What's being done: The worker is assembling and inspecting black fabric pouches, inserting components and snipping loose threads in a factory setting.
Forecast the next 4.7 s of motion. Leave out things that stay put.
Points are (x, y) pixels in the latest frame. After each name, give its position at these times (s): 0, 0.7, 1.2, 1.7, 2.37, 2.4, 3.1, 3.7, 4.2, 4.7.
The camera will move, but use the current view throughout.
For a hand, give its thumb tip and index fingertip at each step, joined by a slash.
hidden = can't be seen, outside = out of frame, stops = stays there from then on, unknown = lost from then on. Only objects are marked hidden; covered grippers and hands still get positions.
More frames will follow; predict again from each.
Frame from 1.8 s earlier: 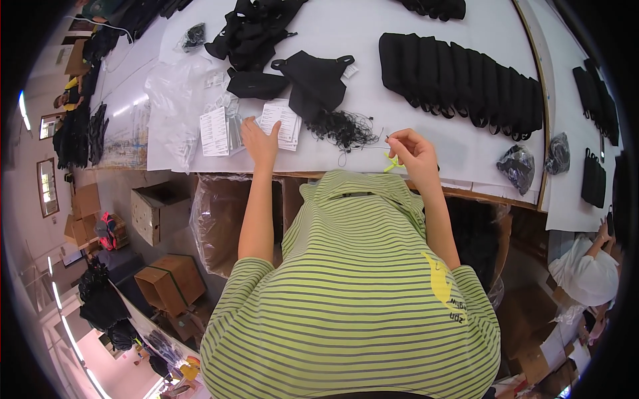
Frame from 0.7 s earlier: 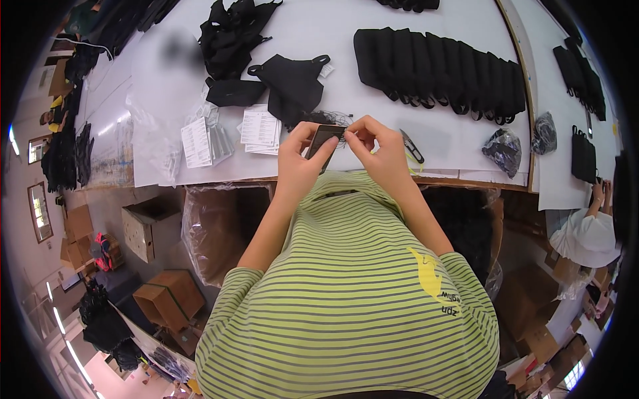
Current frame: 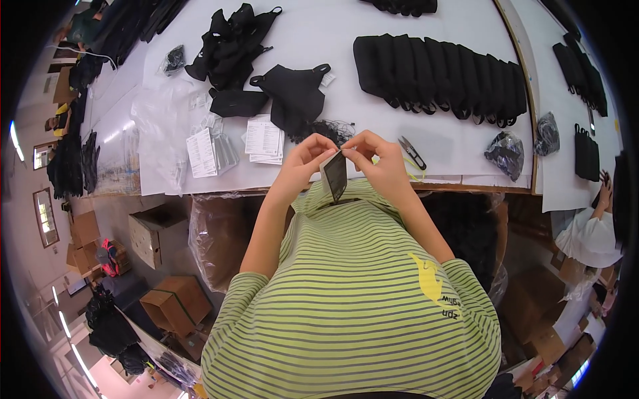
black zippered pouch: (289, 99) (293, 95) (302, 100) (331, 143) (328, 161) (329, 163) (333, 174) (334, 169) (340, 164) (335, 186)
black hang tag: (334, 176) (351, 138) (353, 142) (330, 182) (337, 184) (338, 186) hidden hidden hidden (374, 154)
black tag string: (340, 149) (367, 140) (368, 143) (340, 169) (343, 171) (346, 170) (341, 176) (342, 176) (350, 170) (381, 158)
left hand: (333, 149)/(334, 153) (258, 80)/(247, 68) (291, 109)/(290, 109) (329, 172)/(330, 164) (330, 178)/(330, 175) (333, 179)/(333, 177) (335, 181)/(336, 179) (338, 185)/(337, 184) (343, 175)/(341, 174) (335, 168)/(348, 163)
right hand: (346, 153)/(348, 150) (364, 143)/(364, 146) (364, 146)/(365, 147) (341, 174)/(340, 169) (356, 167)/(355, 161) (356, 167)/(355, 160) (344, 173)/(345, 165) (340, 177)/(345, 164) (350, 165)/(357, 152) (396, 142)/(395, 125)

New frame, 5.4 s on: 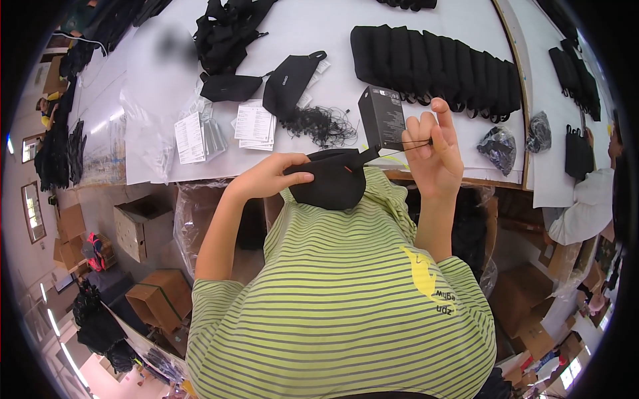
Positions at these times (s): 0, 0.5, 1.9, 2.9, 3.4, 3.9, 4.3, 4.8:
black zippered pouch: (327, 180) (337, 181) (348, 184) (361, 168) (366, 159) (353, 123) (323, 89) (349, 114)
black hang tag: (382, 119) (389, 133) (422, 101) hidden hidden (362, 120) hidden hidden
black tag string: (413, 145) (429, 143) hidden hidden hidden hidden hidden hidden
black thread snips: (405, 145) (405, 145) (413, 100) (400, 133) (400, 136) hidden hidden hidden
left hand: (312, 178)/(309, 173) (314, 186)/(311, 177) (332, 201)/(324, 187) (349, 164)/(350, 155) (301, 96)/(293, 90) (340, 109)/(335, 95) (330, 96)/(326, 85) (352, 112)/(353, 106)
right hand: (439, 128)/(432, 104) (454, 127)/(432, 119) (428, 98)/(414, 106) (368, 166)/(376, 157) (377, 168)/(394, 165) (369, 143)/(387, 140) (364, 109)/(369, 109) (390, 104)/(374, 99)

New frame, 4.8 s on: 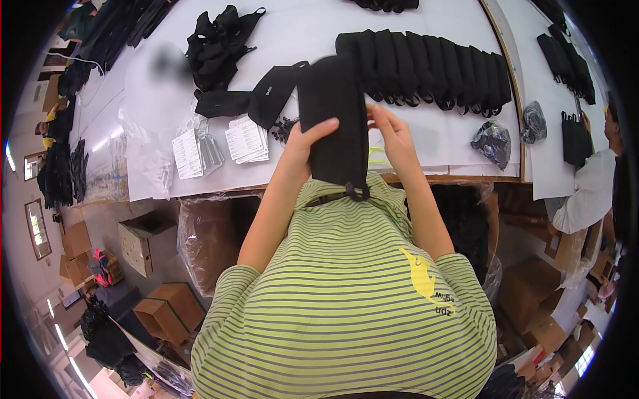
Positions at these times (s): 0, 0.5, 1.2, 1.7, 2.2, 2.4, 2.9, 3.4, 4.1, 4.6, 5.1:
black zippered pouch: (333, 122) (330, 126) (302, 110) (365, 106) (508, 80) (510, 84) (510, 82) (499, 81) (454, 56) (466, 70) (465, 63)
black thread snips: hidden (383, 119) (398, 148) stops
row of black pouches: (425, 70) (425, 70) (425, 70) (425, 70) (425, 70) (425, 70) (425, 70) (417, 71) (383, 65) (389, 71) (387, 59)
left hand: (335, 120)/(338, 113) (328, 117)/(337, 118) (289, 106)/(300, 101) (356, 108)/(346, 101) (336, 93)/(324, 87) (337, 96)/(326, 89) (335, 87)/(328, 86) (348, 80)/(339, 76) (334, 64)/(318, 66) (308, 104)/(303, 91) (307, 121)/(304, 120)
right hand: (374, 108)/(358, 104) (356, 118)/(360, 113) (338, 148)/(339, 115) (378, 127)/(375, 106) (513, 87)/(516, 88) (517, 92)/(516, 96) (518, 93)/(513, 91) (500, 87)/(495, 92) (455, 62)/(456, 67) (460, 76)/(468, 77) (457, 90)/(473, 84)

